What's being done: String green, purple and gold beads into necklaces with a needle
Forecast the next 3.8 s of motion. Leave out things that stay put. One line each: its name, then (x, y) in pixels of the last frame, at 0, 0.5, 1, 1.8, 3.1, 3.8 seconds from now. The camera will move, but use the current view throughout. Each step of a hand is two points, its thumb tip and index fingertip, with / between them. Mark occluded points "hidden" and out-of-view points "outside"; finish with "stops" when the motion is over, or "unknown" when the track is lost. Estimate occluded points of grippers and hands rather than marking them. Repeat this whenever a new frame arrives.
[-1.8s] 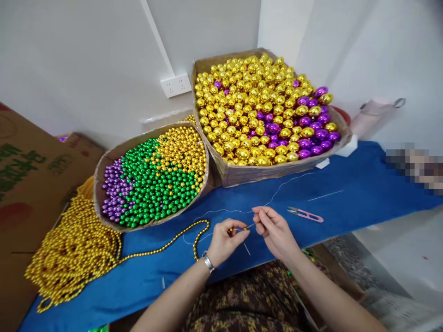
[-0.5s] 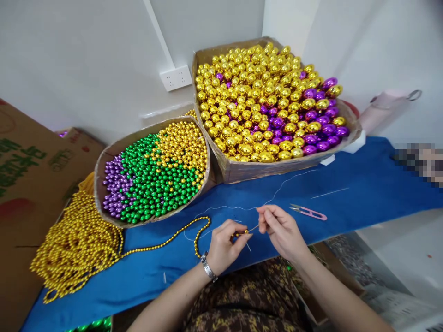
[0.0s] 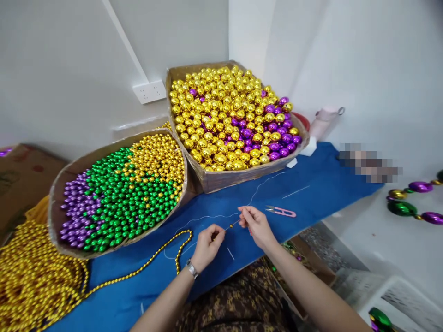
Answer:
pink thread snips: (281, 211) (277, 210) (245, 232) (303, 265) (232, 221) (221, 230)
long gold bead strand: (149, 262) (145, 264) (146, 264) (165, 248) (137, 270) (145, 265)
white thread: (253, 196) (245, 206) stops
left hand: (225, 230)/(225, 235) (229, 224)/(229, 228) (233, 228)/(233, 232) (287, 255)/(291, 261) (220, 235)/(220, 235) (210, 244)/(213, 242)
right hand: (245, 207)/(237, 207) (285, 213)/(276, 209) (248, 235)/(247, 225) (310, 275)/(305, 263) (227, 218)/(227, 220) (227, 230)/(226, 231)

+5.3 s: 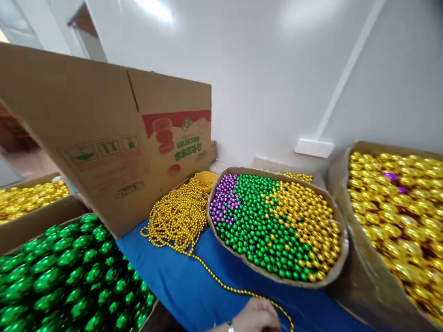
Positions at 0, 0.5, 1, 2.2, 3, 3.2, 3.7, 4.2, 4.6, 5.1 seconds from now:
long gold bead strand: (221, 284) (222, 280) (222, 277) (259, 299) (258, 300) (263, 303) (261, 303) (259, 301) stops

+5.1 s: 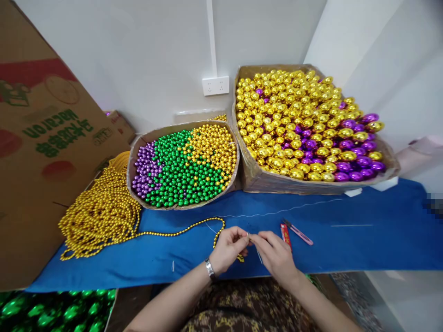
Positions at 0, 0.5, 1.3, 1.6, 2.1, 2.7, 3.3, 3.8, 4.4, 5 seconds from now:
right hand: (257, 241)/(249, 237) (257, 242)/(250, 239) (257, 239)/(251, 232) (254, 242)/(252, 232) (254, 239)/(252, 244) (255, 238)/(251, 239) (256, 242)/(251, 236) (257, 239)/(251, 235) (259, 232)/(257, 236) (264, 223)/(265, 229)

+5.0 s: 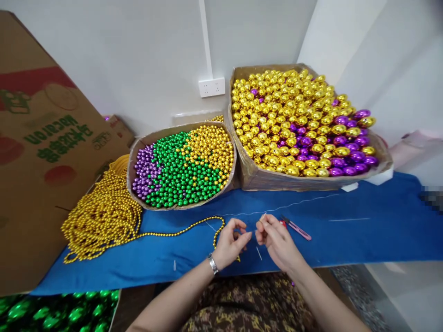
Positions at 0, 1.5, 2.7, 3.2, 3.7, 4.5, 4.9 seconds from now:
long gold bead strand: (182, 231) (211, 226) (183, 267) (182, 267) (184, 265) (182, 223) (167, 221)
white thread: (271, 210) (242, 246) (253, 226) (254, 226) (255, 225) (254, 239) (259, 251)
left hand: (251, 232)/(246, 230) (209, 233)/(208, 233) (173, 267)/(174, 268) (171, 269)/(173, 269) (170, 268)/(175, 267) (209, 221)/(208, 223) (214, 217)/(211, 223)
right hand: (261, 219)/(262, 225) (281, 216)/(266, 213) (263, 251)/(262, 255) (262, 256)/(262, 254) (261, 256)/(261, 254) (279, 200)/(278, 202) (231, 218)/(227, 209)

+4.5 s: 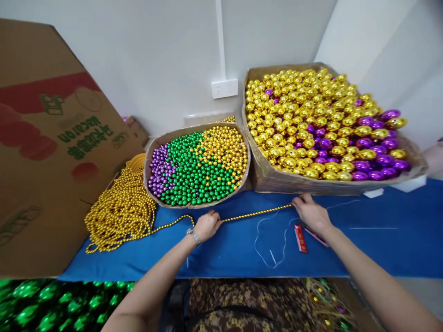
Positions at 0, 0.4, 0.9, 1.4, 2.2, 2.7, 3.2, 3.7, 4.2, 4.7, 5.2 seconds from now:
pink thread snips: (316, 237) (316, 237) (316, 237) (309, 228) (256, 217) (278, 215) (362, 240) outside outside (389, 253) (376, 255)
long gold bead strand: (194, 221) (180, 218) (184, 221) (166, 222) (161, 225) (173, 218) stops
short gold bead strand: hidden (276, 210) (296, 209) stops
white thread: (267, 242) (274, 254) (232, 211) (239, 213) (228, 214) (273, 209) (324, 220) (405, 286) (393, 265) (308, 193) (283, 209)
left hand: (221, 221)/(220, 222) (227, 216)/(224, 222) (186, 219)/(184, 222) (201, 218)/(198, 223) (197, 216)/(195, 220) (220, 220)/(221, 215) (323, 225)/(330, 229) (393, 282)/(390, 287) (403, 292)/(401, 298) (300, 181)/(296, 181) (281, 213)/(279, 218)
right hand: (294, 203)/(293, 205) (245, 219)/(240, 209) (313, 200)/(310, 201) (321, 234)/(309, 224) (259, 217)/(259, 213) (276, 218)/(277, 214) (327, 232)/(321, 234) (442, 325)/(424, 305) (424, 316)/(410, 309) (358, 245)/(354, 237) (376, 229)/(362, 230)

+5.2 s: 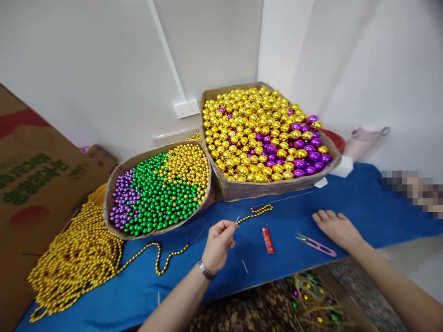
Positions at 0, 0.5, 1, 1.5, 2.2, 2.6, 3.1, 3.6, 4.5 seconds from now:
long needle: (325, 215) (249, 238) (247, 242) stops
white thread: (239, 219) (241, 230) (239, 232) stops
left hand: (236, 224)/(237, 228) (238, 233)/(240, 235) (237, 234)/(239, 236) (237, 234)/(239, 236) (237, 234)/(240, 238) (237, 235)/(240, 237) (238, 235)/(241, 237) stops
right hand: (325, 219)/(316, 222) (258, 250)/(251, 247) (255, 251)/(249, 250) stops

